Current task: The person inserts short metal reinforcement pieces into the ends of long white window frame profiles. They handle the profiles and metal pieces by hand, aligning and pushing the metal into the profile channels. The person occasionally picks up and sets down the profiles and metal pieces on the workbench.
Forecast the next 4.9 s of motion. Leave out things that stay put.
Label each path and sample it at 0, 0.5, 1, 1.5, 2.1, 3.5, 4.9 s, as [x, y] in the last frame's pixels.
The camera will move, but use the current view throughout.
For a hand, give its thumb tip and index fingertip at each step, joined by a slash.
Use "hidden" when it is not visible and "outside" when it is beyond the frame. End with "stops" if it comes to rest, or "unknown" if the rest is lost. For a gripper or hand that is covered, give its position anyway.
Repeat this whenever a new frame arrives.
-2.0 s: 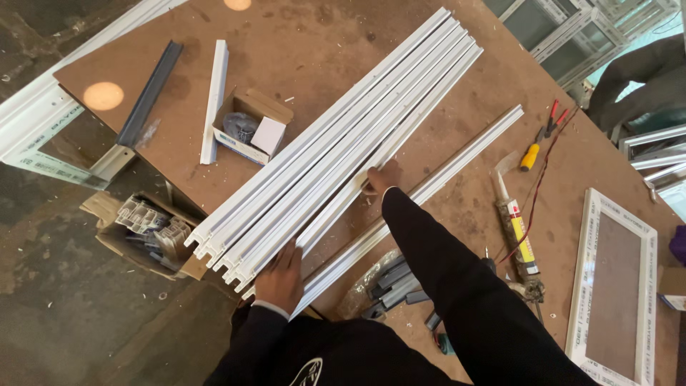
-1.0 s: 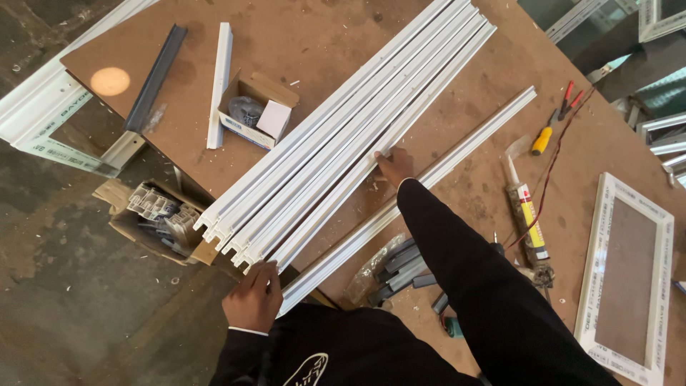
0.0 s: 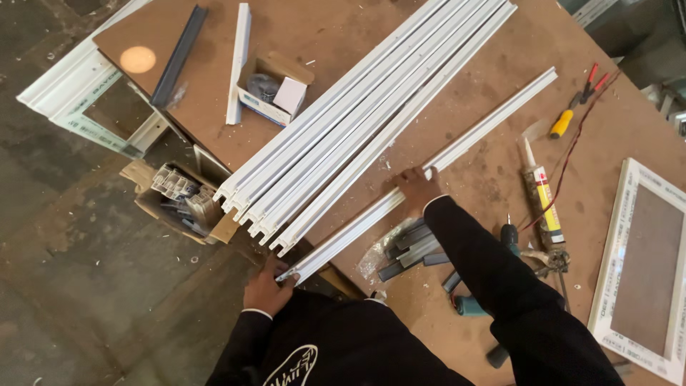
long white window frame profile: [427, 172] [415, 169] [628, 29] [576, 136] [447, 147] [408, 128] [397, 127]
left hand: [296, 276]/[283, 267] [289, 271]/[278, 257] [311, 224]/[243, 154] [372, 228]/[360, 185] [321, 276]/[311, 244] [290, 241]/[287, 231] [288, 284]/[283, 275]
right hand: [407, 213]/[397, 183] [379, 210]/[364, 192] [432, 96]/[440, 53] [506, 70]/[533, 33] [450, 121]/[464, 119] [388, 139]/[391, 143] [423, 224]/[423, 212]

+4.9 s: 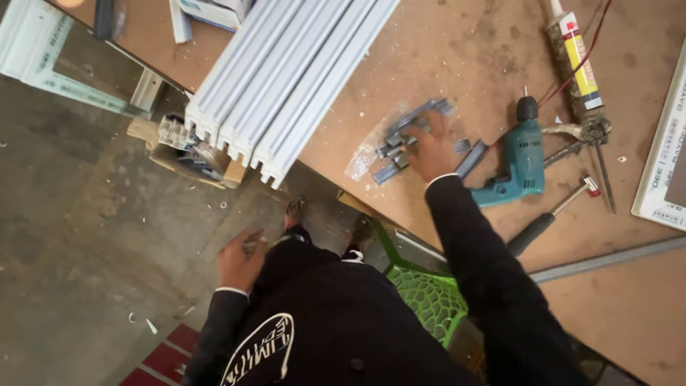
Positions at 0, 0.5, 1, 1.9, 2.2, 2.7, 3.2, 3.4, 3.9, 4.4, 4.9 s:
short grey metal reinforcement piece: hidden [431, 109] [456, 96] [370, 120] [282, 140] [221, 176] [197, 235] [205, 230] [203, 217] stops
left hand: [261, 238]/[256, 229] [174, 251]/[177, 241] [208, 246]/[208, 240] [254, 198]/[258, 184] [240, 191]/[249, 173] [173, 216]/[138, 192] [191, 251]/[193, 247] [188, 252]/[191, 250] [194, 242]/[196, 242] [191, 242]/[194, 241] [186, 242]/[192, 243]
right hand: [407, 151]/[403, 136] [436, 126]/[437, 113] [473, 96]/[480, 92] [392, 106]/[385, 88] [304, 126]/[295, 100] [212, 160]/[208, 163] [190, 239]/[180, 231] [196, 202]/[187, 188] [219, 147]/[212, 122] stops

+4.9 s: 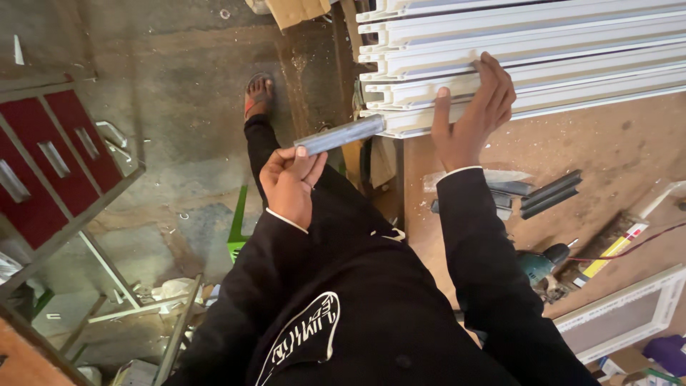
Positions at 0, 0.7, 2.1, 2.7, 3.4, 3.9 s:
short grey metal reinforcement piece: [340, 136] [340, 142] [344, 133] [343, 132] [338, 162] [368, 155]
left hand: [301, 148]/[301, 150] [303, 154]/[302, 158] [309, 130]/[317, 133] [324, 138]/[327, 128] [338, 154]/[330, 152] [339, 139]/[341, 141]
right hand: [442, 89]/[476, 61] [447, 88]/[483, 60] [449, 85]/[484, 58] [450, 86]/[488, 58] [449, 86]/[489, 58] [397, 192]/[411, 145]

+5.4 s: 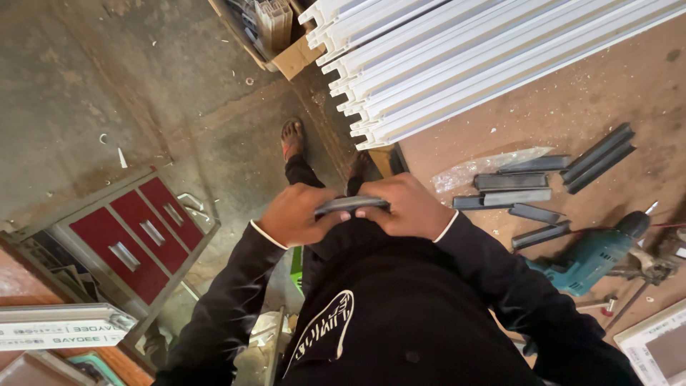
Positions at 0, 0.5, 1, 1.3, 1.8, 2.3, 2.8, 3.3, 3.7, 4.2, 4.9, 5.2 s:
long white window frame profile: [557, 58] [557, 58] [577, 48] [578, 45] [580, 42] [579, 45] [582, 46] [588, 40] [579, 42] [573, 46] [584, 55] [583, 57]
short grey metal reinforcement piece: [352, 204] [343, 156] [351, 148] [356, 147] [357, 150] [355, 152] [364, 148] [362, 146] [364, 144] [368, 145] [357, 154] [357, 152]
left hand: [345, 217]/[338, 207] [341, 162]/[329, 170] [342, 145]/[331, 166] [345, 145]/[333, 168] [349, 149]/[337, 170] [345, 151]/[334, 172] [355, 147]/[342, 169] [353, 146]/[341, 167] [358, 145]/[344, 164] [364, 146]/[348, 163] [302, 121]/[335, 135] [317, 117]/[345, 138]
right hand: [358, 215]/[358, 205] [444, 91]/[450, 77] [433, 89]/[443, 88] [433, 90]/[445, 88] [433, 90]/[444, 90] [434, 90]/[445, 91] [433, 91]/[445, 88] [433, 95]/[444, 84] [432, 95]/[444, 83] [429, 98]/[440, 85] [425, 100]/[439, 87] [421, 102]/[436, 89]

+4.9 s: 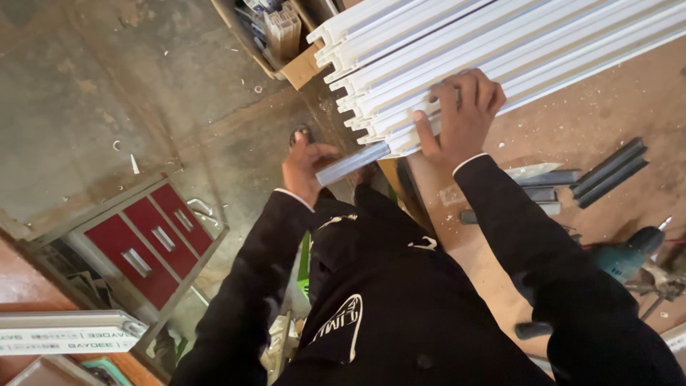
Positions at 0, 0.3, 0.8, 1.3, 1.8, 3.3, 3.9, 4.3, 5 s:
long white window frame profile: [579, 69] [581, 68] [585, 69] [590, 69] [581, 64] [579, 68] [594, 94] [568, 125] [572, 129]
short grey metal reinforcement piece: [353, 163] [353, 161] [355, 159] [364, 157] [367, 156] [384, 143] [388, 175] [365, 205] [375, 204]
left hand: [297, 132]/[330, 145] [311, 128]/[341, 147] [317, 122]/[355, 137] [329, 118]/[363, 131] [333, 121]/[367, 135] [344, 122]/[359, 119] [361, 176]/[368, 164] [328, 162]/[353, 167] [341, 158]/[356, 176]
right hand: [419, 111]/[434, 97] [415, 113]/[430, 99] [415, 118]/[426, 93] [413, 115]/[427, 92] [411, 117]/[424, 93] [403, 120]/[414, 100] [434, 175]/[432, 169] [396, 218]/[393, 213] [386, 210]/[377, 185]

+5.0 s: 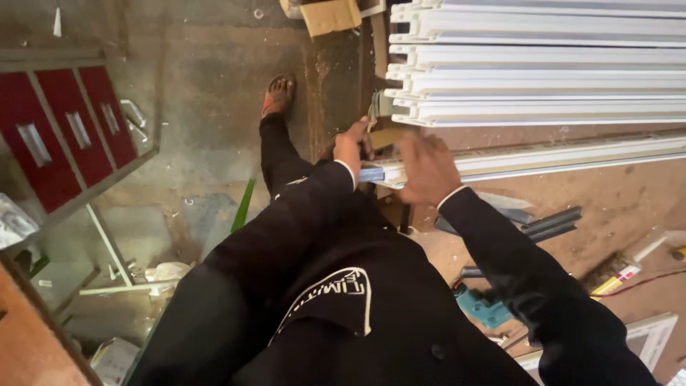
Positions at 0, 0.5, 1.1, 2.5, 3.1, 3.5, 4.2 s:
long white window frame profile: [579, 157] [581, 148] [567, 161] [584, 166] [627, 172] [643, 157] [643, 157]
short grey metal reinforcement piece: [378, 174] hidden hidden [387, 160] hidden hidden hidden
short grey metal reinforcement piece: hidden hidden hidden hidden hidden [502, 205] [554, 190]
left hand: [362, 117]/[368, 141] [375, 122]/[378, 136] [405, 123]/[392, 118] [379, 166]/[384, 147] [345, 158]/[343, 142] [309, 132]/[309, 116] [329, 129]/[327, 114]
right hand: [400, 179]/[402, 151] [389, 181]/[393, 150] [381, 179]/[387, 149] [398, 172]/[396, 146] [444, 146]/[446, 141] [468, 213]/[479, 197] [577, 197]/[584, 190]

